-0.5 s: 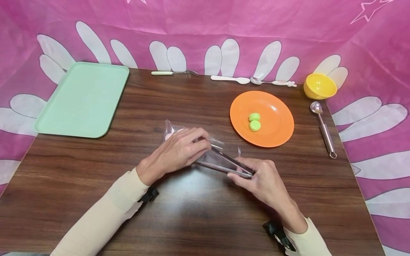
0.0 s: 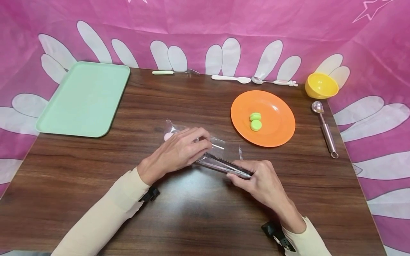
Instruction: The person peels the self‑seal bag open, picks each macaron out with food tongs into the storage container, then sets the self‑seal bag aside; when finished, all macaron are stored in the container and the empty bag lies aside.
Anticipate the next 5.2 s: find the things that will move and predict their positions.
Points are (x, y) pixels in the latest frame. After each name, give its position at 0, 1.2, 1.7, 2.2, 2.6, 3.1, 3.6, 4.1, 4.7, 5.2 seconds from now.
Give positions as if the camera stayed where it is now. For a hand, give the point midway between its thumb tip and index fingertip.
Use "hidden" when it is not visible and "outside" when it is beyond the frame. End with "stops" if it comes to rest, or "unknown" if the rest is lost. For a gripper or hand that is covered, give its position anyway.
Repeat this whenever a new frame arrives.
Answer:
metal food tongs: (214, 161) (214, 161) (215, 159) (209, 158) (207, 158) (212, 161) (229, 164) (243, 167) (253, 163) (247, 163)
right hand: (233, 173) (234, 172) (235, 172) (229, 171) (226, 169) (233, 172) (251, 178) (266, 180) (276, 178) (269, 176)

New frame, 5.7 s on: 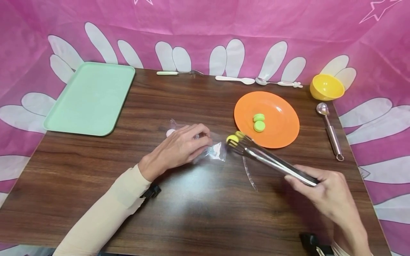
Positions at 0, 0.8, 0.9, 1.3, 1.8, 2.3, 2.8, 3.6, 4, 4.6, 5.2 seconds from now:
metal food tongs: (269, 159) (303, 145) (302, 145) (296, 152) (263, 167) (256, 164) (241, 165) (235, 163) (249, 166) (236, 158) (214, 154)
yellow macaron: (233, 140) (275, 123) (275, 123) (266, 120) stops
right hand: (296, 176) (328, 164) (328, 164) (323, 172) (291, 183) (281, 178) (266, 178) (260, 176) (275, 180) (257, 170) (233, 164)

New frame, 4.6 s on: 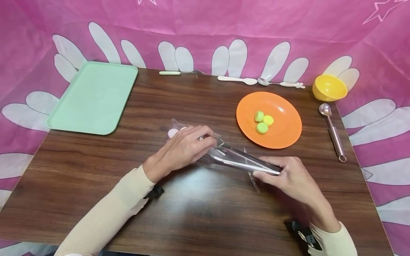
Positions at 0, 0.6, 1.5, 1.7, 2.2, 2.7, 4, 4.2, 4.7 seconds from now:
metal food tongs: (238, 159) (216, 154) (214, 155) (215, 154) (225, 158) (262, 157) (273, 153) (265, 156) (265, 158)
pale pink macaron: (184, 129) (184, 129) hidden hidden hidden (228, 142) (252, 122) stops
left hand: (219, 146) (219, 147) (221, 148) (220, 147) (219, 146) (215, 140) stops
right hand: (259, 170) (235, 164) (232, 164) (234, 165) (247, 171) (284, 172) (297, 168) (290, 172) (292, 174)

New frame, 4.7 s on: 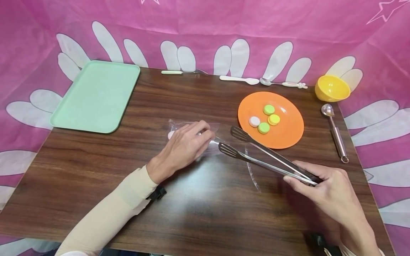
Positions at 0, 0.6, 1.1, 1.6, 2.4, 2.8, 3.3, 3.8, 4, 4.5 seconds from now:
metal food tongs: (267, 158) (250, 154) (225, 151) (217, 147) (219, 141) (216, 142) (210, 144) (206, 143) stops
pale pink macaron: (171, 135) (171, 135) (171, 135) (171, 135) (182, 125) (179, 125) (177, 126) (176, 127) (178, 127) (175, 130)
green macaron: (165, 149) (165, 149) (165, 149) (165, 149) (171, 137) (169, 137) (167, 138) (166, 139) (165, 141) (166, 137)
left hand: (216, 137) (218, 141) (221, 144) (222, 145) (218, 143) (217, 142) (212, 133) (175, 123) (178, 129) (179, 130)
right hand: (293, 174) (274, 168) (244, 162) (234, 156) (237, 153) (233, 153) (230, 154) (229, 153) (228, 153) (225, 155)

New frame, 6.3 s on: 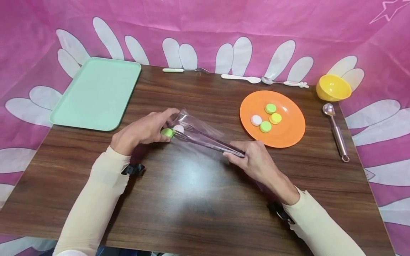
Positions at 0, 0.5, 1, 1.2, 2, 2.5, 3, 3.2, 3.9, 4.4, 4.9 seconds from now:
metal food tongs: (208, 140) (228, 147) (255, 147) (271, 142) (294, 132) (264, 149) (241, 147) (233, 143) (213, 139) (211, 142) (222, 145)
clear self-seal bag: (197, 135) (197, 135) (195, 124) (196, 123) (198, 126) (199, 126) (198, 128) (200, 128) (205, 134) stops
pale pink macaron: (179, 129) (196, 133) (220, 131) (236, 122) (259, 104) stops
green macaron: (167, 133) (167, 134) (168, 128) (168, 128) (169, 128) (169, 128) (169, 128) (171, 128) (177, 132) (179, 133) (190, 133)
right hand: (229, 155) (250, 159) (277, 163) (295, 159) (317, 151) (288, 166) (265, 161) (255, 157) (235, 153) (231, 156) (244, 159)

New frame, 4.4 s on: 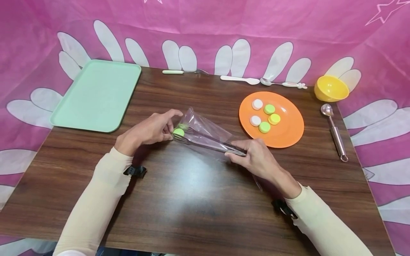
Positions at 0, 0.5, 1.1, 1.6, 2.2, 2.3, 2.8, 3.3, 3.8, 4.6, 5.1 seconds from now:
metal food tongs: (211, 142) (221, 145) (237, 150) (244, 152) (266, 145) (273, 143) (291, 129) (289, 130) (312, 125) (325, 137) (318, 150)
clear self-seal bag: (203, 134) (204, 135) (203, 136) (202, 133) (196, 128) stops
green macaron: (179, 133) (190, 134) (205, 140) (211, 141) (232, 128) (238, 125) (263, 109) (261, 112) stops
left hand: (180, 127) (178, 127) (184, 128) (181, 126) (173, 122) (173, 122) (173, 123) stops
right hand: (231, 156) (243, 159) (260, 166) (267, 166) (290, 162) (296, 159) (310, 147) (310, 148) (326, 146) (335, 157) (323, 176)

